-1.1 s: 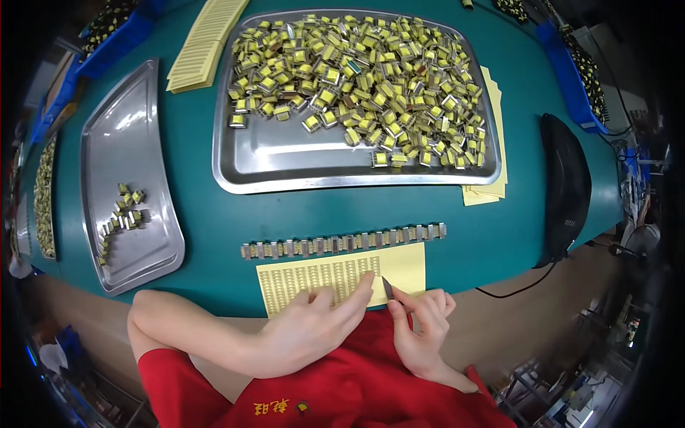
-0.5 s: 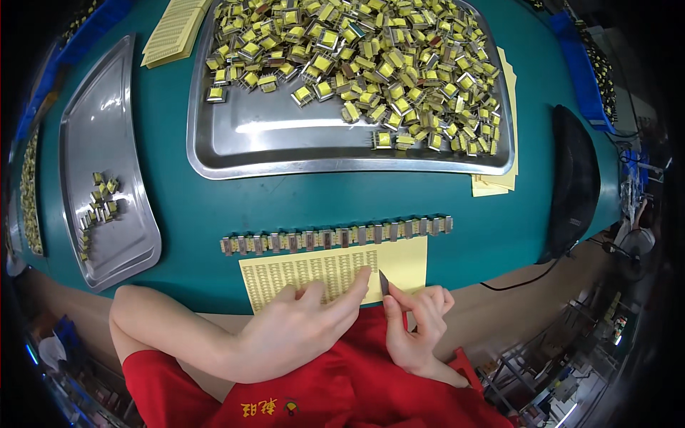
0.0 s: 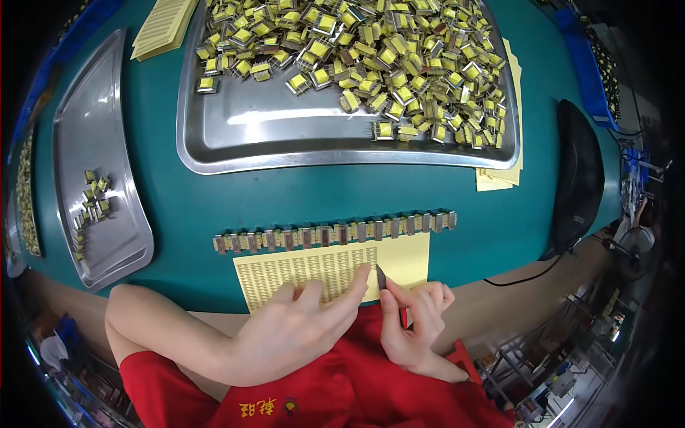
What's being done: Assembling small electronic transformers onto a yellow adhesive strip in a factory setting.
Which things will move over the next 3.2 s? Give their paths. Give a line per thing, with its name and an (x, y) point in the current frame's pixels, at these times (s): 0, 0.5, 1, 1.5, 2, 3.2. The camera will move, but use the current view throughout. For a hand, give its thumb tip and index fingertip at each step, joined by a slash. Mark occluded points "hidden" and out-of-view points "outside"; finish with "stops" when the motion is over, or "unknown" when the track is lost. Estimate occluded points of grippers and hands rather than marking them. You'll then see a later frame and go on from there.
small craft knife with red handle: (383, 284) (382, 278) (382, 271) (380, 270) (380, 266) (403, 277)
bunch of small printed adhesive labels: (371, 256) (371, 256) (371, 256) (371, 256) (371, 256) (394, 268)
right hand: (384, 291)/(387, 283) (384, 285)/(386, 276) (384, 277)/(386, 271) (378, 275)/(382, 270) (375, 278)/(383, 268) (399, 283)/(406, 287)

